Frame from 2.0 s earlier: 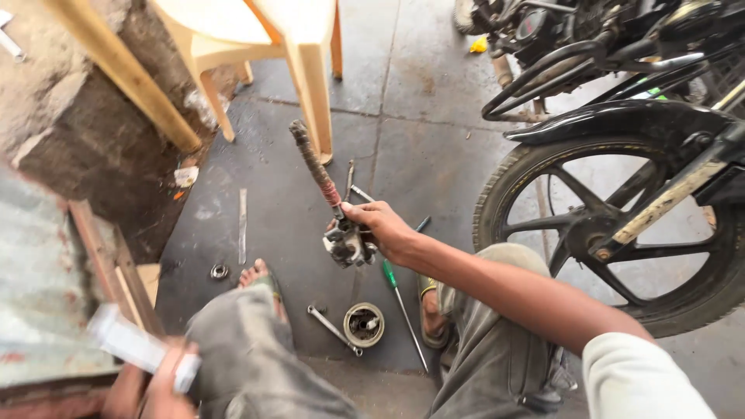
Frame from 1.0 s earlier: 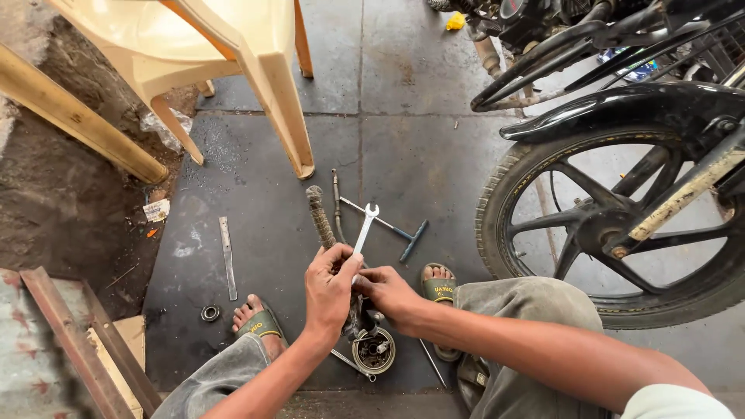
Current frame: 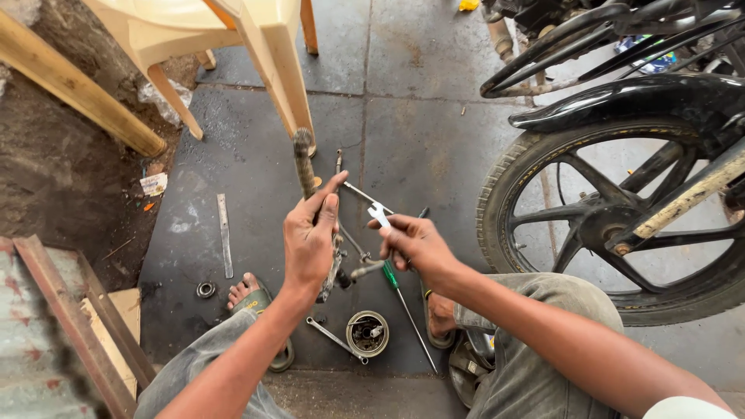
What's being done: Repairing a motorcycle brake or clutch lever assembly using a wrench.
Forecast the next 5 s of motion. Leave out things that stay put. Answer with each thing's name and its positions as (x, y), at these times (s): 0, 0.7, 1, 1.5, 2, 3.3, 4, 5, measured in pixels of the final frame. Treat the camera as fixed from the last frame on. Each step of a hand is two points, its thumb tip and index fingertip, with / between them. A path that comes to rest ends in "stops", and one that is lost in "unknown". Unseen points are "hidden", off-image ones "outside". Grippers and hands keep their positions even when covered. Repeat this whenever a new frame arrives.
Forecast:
brake lever assembly with wrapped lever and hose: (319, 228) (344, 237) (347, 235) (352, 219) (342, 215) (329, 198) (327, 221) (353, 232)
silver open-end wrench: (389, 233) (372, 271) (373, 266) (377, 257) (375, 251) (374, 216) (362, 240) (385, 249)
left hand: (337, 196)/(342, 175) (360, 207)/(369, 185) (373, 218)/(336, 156) (360, 216)/(359, 218) (341, 202)/(346, 202) (322, 184)/(335, 182) (317, 209)/(337, 211) (335, 209)/(362, 237)
right hand: (384, 228)/(372, 226) (346, 292)/(346, 274) (352, 282)/(351, 271) (355, 267)/(355, 257) (355, 258)/(350, 249) (376, 216)/(369, 219) (358, 229)/(360, 248) (378, 241)/(379, 261)

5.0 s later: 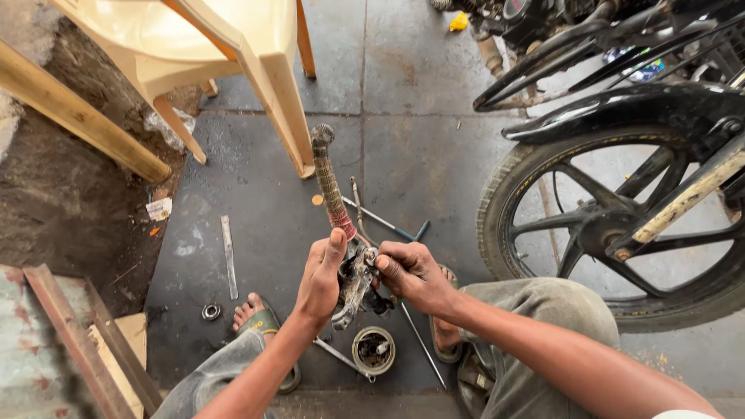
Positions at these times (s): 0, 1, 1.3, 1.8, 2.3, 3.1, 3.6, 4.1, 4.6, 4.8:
brake lever assembly with wrapped lever and hose: (354, 254) (363, 267) (362, 270) (364, 273) (360, 257) (349, 264) (359, 251) (356, 218) (358, 217) (352, 207)
silver open-end wrench: (387, 269) (394, 286) (393, 288) (394, 289) (393, 268) (385, 248) (389, 238) (385, 225) (394, 234) (386, 228)
left hand: (335, 232)/(364, 258) (349, 242)/(378, 276) (347, 243)/(374, 274) (350, 243)/(376, 276) (349, 230)/(378, 264) (356, 241)/(353, 281) (377, 243)/(356, 254) (376, 214)/(345, 221) (381, 213)/(347, 215) (368, 193)/(352, 208)
right hand: (379, 261)/(382, 281) (384, 281)/(384, 300) (382, 284)/(382, 305) (382, 286)/(383, 306) (386, 277)/(387, 286) (393, 254)/(390, 239) (404, 240)/(408, 232) (381, 231)/(397, 235) (386, 233)/(387, 250) (383, 232)/(386, 246)

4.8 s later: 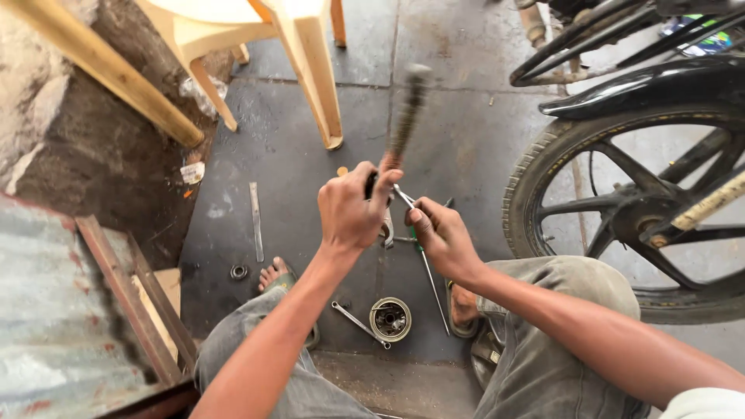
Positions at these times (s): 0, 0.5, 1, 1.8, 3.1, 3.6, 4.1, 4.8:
brake lever assembly with wrapped lever and hose: (382, 182) (400, 227) (398, 236) (386, 215) (377, 180) (361, 175) (377, 179) (363, 180)
silver open-end wrench: (413, 206) (427, 235) (428, 238) (424, 234) (408, 208) (392, 204) (400, 196) (394, 202)
left hand: (400, 169)/(381, 183) (407, 204)/(396, 234) (417, 229)/(382, 248) (410, 211)/(377, 222) (402, 169)/(368, 179) (382, 161)/(357, 172) (381, 165)/(371, 167) (375, 171)/(361, 171)
right hand: (411, 209)/(412, 223) (416, 243)/(424, 230) (423, 250)/(440, 235) (420, 239)/(416, 249) (404, 211)/(399, 208) (391, 209)/(379, 214) (392, 206)/(397, 210) (388, 213)/(389, 210)

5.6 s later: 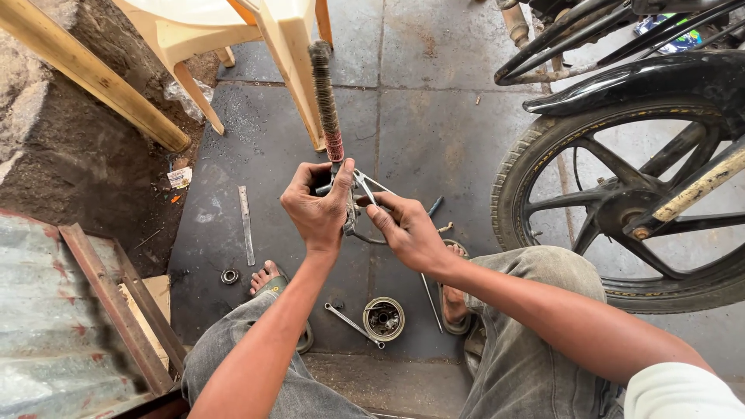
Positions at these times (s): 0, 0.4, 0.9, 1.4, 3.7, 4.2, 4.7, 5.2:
brake lever assembly with wrapped lever and hose: (339, 175) (344, 174) (343, 172) (353, 192) hidden (331, 158) stops
silver open-end wrench: (371, 198) (377, 197) (377, 197) (397, 204) (393, 176) (380, 188) (355, 209) (364, 204)
left hand: (349, 161)/(337, 171) (347, 159)/(343, 173) (340, 154)/(342, 177) (350, 161)/(361, 176) unknown
right hand: (367, 212)/(359, 204) (373, 211)/(367, 192) (373, 213)/(370, 182) (399, 210)/(388, 186) (390, 170)/(407, 190) (383, 192)/(376, 177) (372, 209)/(361, 164) (364, 194)/(356, 211)

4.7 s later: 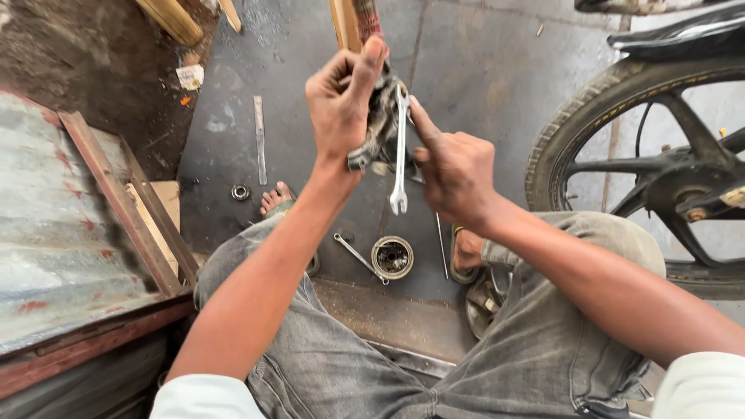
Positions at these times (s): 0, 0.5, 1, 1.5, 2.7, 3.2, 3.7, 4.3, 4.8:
brake lever assembly with wrapped lever and hose: (378, 84) (379, 88) (383, 98) (400, 136) (386, 158) (391, 167) (406, 143) (415, 132) (413, 139)
silver open-end wrench: (400, 149) (410, 145) (416, 125) (448, 152) (417, 165) (437, 164) (442, 128) (449, 105) (450, 104)
left hand: (377, 52)/(370, 85) (399, 65)/(371, 94) (397, 75)/(375, 100) (396, 84)/(410, 109) (409, 137)/(406, 161) (412, 152)/(382, 167) (426, 122)/(403, 137) (432, 105)/(410, 131) (415, 99)/(400, 119)
right hand: (418, 152)/(418, 97) (412, 134)/(398, 152) (416, 123)/(412, 148) (430, 147)/(452, 136) (410, 183)/(419, 157) (408, 188)/(410, 156) (426, 160)/(441, 143) (439, 142)/(434, 132) (431, 139)/(410, 127)

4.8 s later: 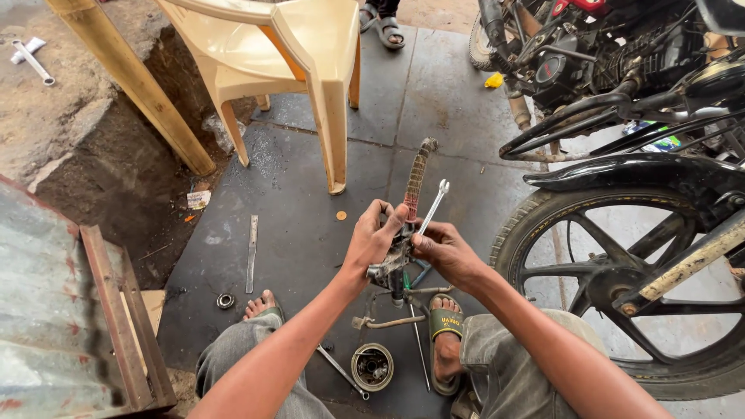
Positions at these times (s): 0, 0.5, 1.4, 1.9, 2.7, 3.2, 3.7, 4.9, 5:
brake lever assembly with wrapped lever and hose: (403, 237) (393, 239) (471, 180) (462, 210) (440, 222) (432, 252) (434, 242) (429, 256) (428, 259)
silver open-end wrench: (431, 212) (428, 220) hidden hidden (471, 198) (479, 228) (483, 247) (466, 256) (461, 260)
silver ring spanner: (342, 371) (342, 371) (342, 371) (292, 336) (323, 272) (395, 194) (419, 216) (417, 248) (421, 250)
left hand: (404, 208)/(393, 222) (345, 192)/(351, 206) (329, 319)/(319, 331) (308, 329)/(303, 335) (321, 266)/(319, 270) (371, 208)/(376, 217) (406, 225)/(419, 193) (418, 246)/(430, 232) (417, 248)/(429, 234)
right hand: (417, 238)/(400, 228) (408, 237)/(397, 234) (440, 207)/(440, 217) (450, 207)/(452, 213) (458, 228)/(445, 218) (445, 263)/(432, 242) (445, 255)/(435, 238) (444, 269)/(429, 253) (442, 272)/(428, 256)

